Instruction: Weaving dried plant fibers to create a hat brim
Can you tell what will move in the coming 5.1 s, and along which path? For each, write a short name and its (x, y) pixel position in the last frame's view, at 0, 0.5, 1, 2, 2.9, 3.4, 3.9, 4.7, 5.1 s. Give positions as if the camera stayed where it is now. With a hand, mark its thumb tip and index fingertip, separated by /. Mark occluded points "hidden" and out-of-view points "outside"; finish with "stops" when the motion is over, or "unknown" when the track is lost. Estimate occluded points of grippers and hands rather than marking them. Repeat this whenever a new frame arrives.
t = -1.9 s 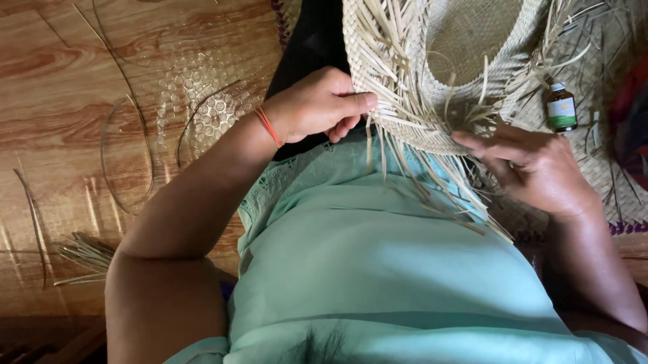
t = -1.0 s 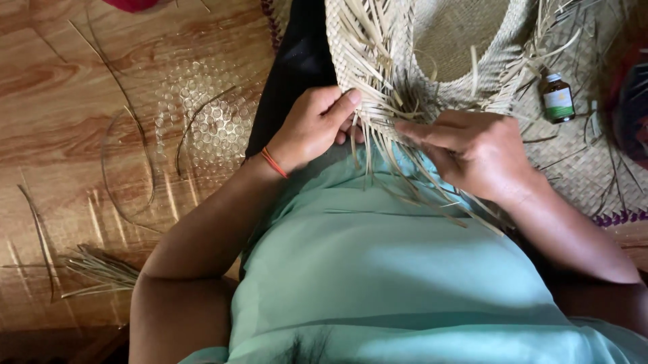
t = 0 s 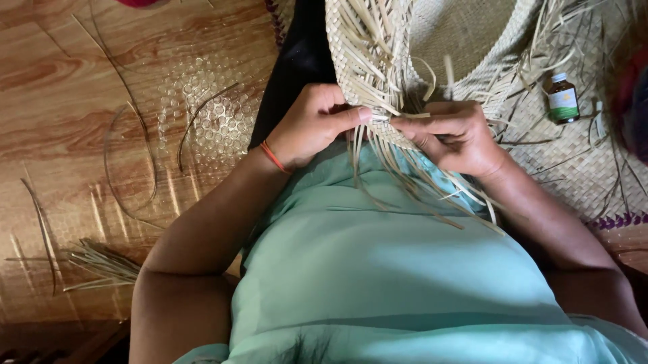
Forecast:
woven straw hat with loose fiber ends: (431, 57) (433, 58) (434, 59) (436, 60) (448, 50) (447, 47) stops
small metal weaving tool with pale blue handle: (391, 118) (389, 121) (385, 121) (418, 128) (420, 103) (412, 101) (410, 106) (416, 116) (423, 121)
left hand: (379, 111)/(358, 123) (368, 97)/(358, 117) (366, 101)/(358, 121) (376, 100)/(353, 114) (376, 128)/(376, 114) (367, 101)/(373, 90) (375, 107)/(376, 98) (378, 107)/(371, 109) (376, 112)/(349, 102)
right hand: (405, 131)/(395, 124) (408, 130)/(395, 128) (399, 132)/(390, 128) (407, 131)/(401, 125) (411, 112)/(411, 101) (416, 113)/(418, 97) (415, 118)/(413, 103) (406, 128)/(407, 113) (408, 131)/(409, 119)

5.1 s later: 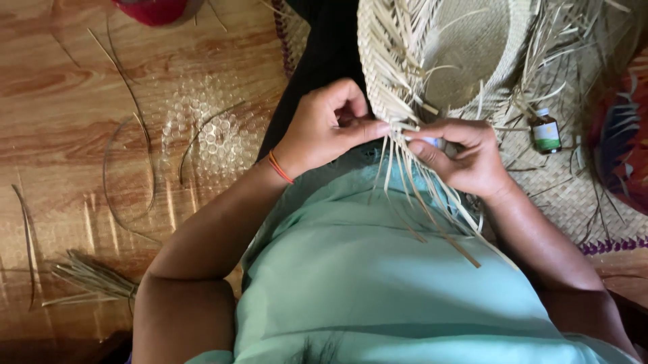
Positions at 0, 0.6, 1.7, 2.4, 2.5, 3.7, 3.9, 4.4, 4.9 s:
woven straw hat with loose fiber ends: (448, 73) (449, 72) (447, 76) (440, 80) (440, 80) (439, 85) (440, 87) (440, 88) (455, 80)
small metal weaving tool with pale blue handle: (425, 139) hidden hidden (399, 132) (398, 130) (394, 132) (393, 132) (412, 129) (430, 126)
left hand: (385, 127)/(360, 116) (387, 122)/(371, 145) (382, 118)/(380, 135) (373, 117)/(352, 139) (371, 116)/(351, 138) (378, 114)/(366, 141) (382, 113)/(373, 136) (389, 119)/(369, 140) (389, 117)/(393, 107)
right hand: (410, 147)/(412, 136) (430, 141)/(408, 132) (451, 167)/(440, 159) (438, 146)/(412, 134) (437, 146)/(410, 132) (416, 144)/(400, 138) (409, 143)/(395, 136) (415, 141)/(396, 134) (417, 128)/(414, 114)

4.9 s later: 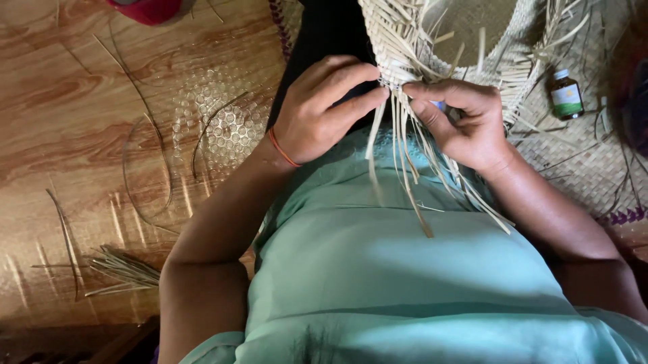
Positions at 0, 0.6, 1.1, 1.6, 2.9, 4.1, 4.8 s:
woven straw hat with loose fiber ends: (452, 49) (450, 46) (448, 47) (444, 52) (439, 56) (436, 56) (433, 59)
small metal weaving tool with pale blue handle: (431, 102) (430, 99) (433, 109) (433, 114) hidden (398, 112) (395, 112)
left hand: (380, 97)/(381, 86) (378, 93)/(380, 81) (381, 99)/(373, 65) (380, 102)/(367, 87) (369, 98)/(345, 117) (365, 97)/(355, 122) (386, 94)/(364, 119)
right hand: (418, 106)/(413, 90) (418, 104)/(412, 91) (416, 115)/(410, 101) (416, 118)/(408, 103) (456, 123)/(427, 114) (439, 121)/(411, 112) (407, 125)/(400, 117)

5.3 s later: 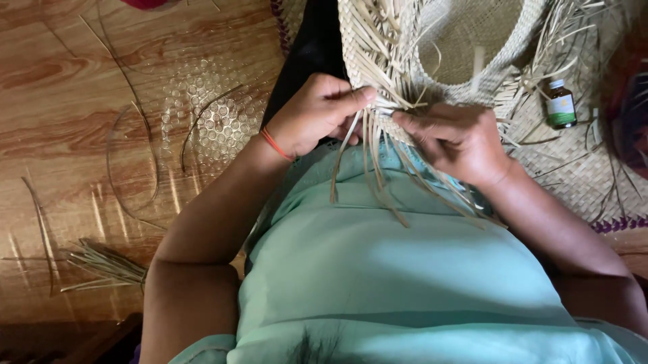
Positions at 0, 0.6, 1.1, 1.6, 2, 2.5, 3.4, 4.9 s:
woven straw hat with loose fiber ends: (439, 59) (449, 54) (450, 52) (464, 42) (459, 42) (458, 46) (457, 44) (451, 59)
small metal weaving tool with pale blue handle: (391, 114) (393, 113) (415, 125) (426, 105) (429, 107) (428, 108) (424, 106) (434, 125)
left hand: (372, 89)/(357, 113) (374, 98)/(364, 117) (383, 91)/(375, 122) (375, 159)/(376, 152) (375, 110)/(380, 101) (389, 135)/(395, 132) (378, 104)/(382, 92) (391, 120)/(396, 123)
right hand: (410, 125)/(398, 121) (404, 131)/(394, 120) (402, 123)/(400, 118) (412, 105)/(408, 95) (420, 112)/(417, 99) (420, 114)/(420, 102) (421, 118)/(418, 103) (416, 132)/(413, 119)

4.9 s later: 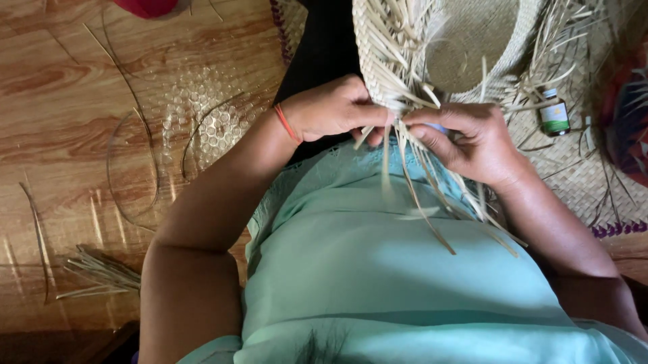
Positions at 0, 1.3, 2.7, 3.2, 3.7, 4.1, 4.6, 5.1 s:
woven straw hat with loose fiber ends: (448, 63) (438, 62) (435, 66) (435, 66) (449, 60) (444, 61) (457, 49) (455, 48)
small metal weaving tool with pale blue handle: (431, 126) hidden (381, 115) (384, 113) (424, 109) (412, 112) (423, 108) (418, 107)
left hand: (389, 121)/(395, 125) (366, 103)/(367, 114) (360, 95)/(353, 116) (371, 96)/(359, 116) (362, 84)/(360, 69) (367, 106)/(372, 98) (365, 144)/(369, 139) (378, 108)/(380, 97)
right hand: (414, 134)/(411, 120) (428, 124)/(408, 123) (404, 126)/(387, 123) (396, 129)/(387, 120) (412, 113)/(411, 104) (402, 114)/(402, 106) (416, 113)/(411, 102) (420, 115)/(412, 100)

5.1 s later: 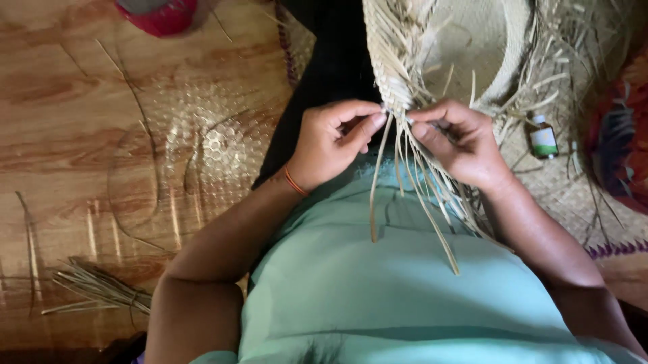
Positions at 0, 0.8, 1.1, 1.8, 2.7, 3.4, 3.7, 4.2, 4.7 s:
woven straw hat with loose fiber ends: (450, 69) (442, 72) (441, 78) (437, 80) (431, 80) (432, 81) (431, 81) (436, 82) (436, 86)
small metal weaving tool with pale blue handle: (415, 121) (416, 134) (422, 143) hidden (477, 121) (394, 130) (387, 129) stops
left hand: (380, 119)/(382, 110) (385, 124)/(376, 115) (378, 134)/(358, 118) (380, 139)/(360, 153) (373, 114)/(354, 135) (368, 112)/(350, 136) (375, 108)/(350, 132) (394, 112)/(365, 136) (374, 110)/(347, 137)
right hand: (417, 128)/(410, 115) (406, 140)/(402, 130) (408, 147)/(404, 136) (419, 148)/(396, 140) (485, 140)/(491, 125) (430, 146)/(404, 132) (418, 142)/(397, 139) (402, 142)/(395, 133) (408, 143)/(393, 141)

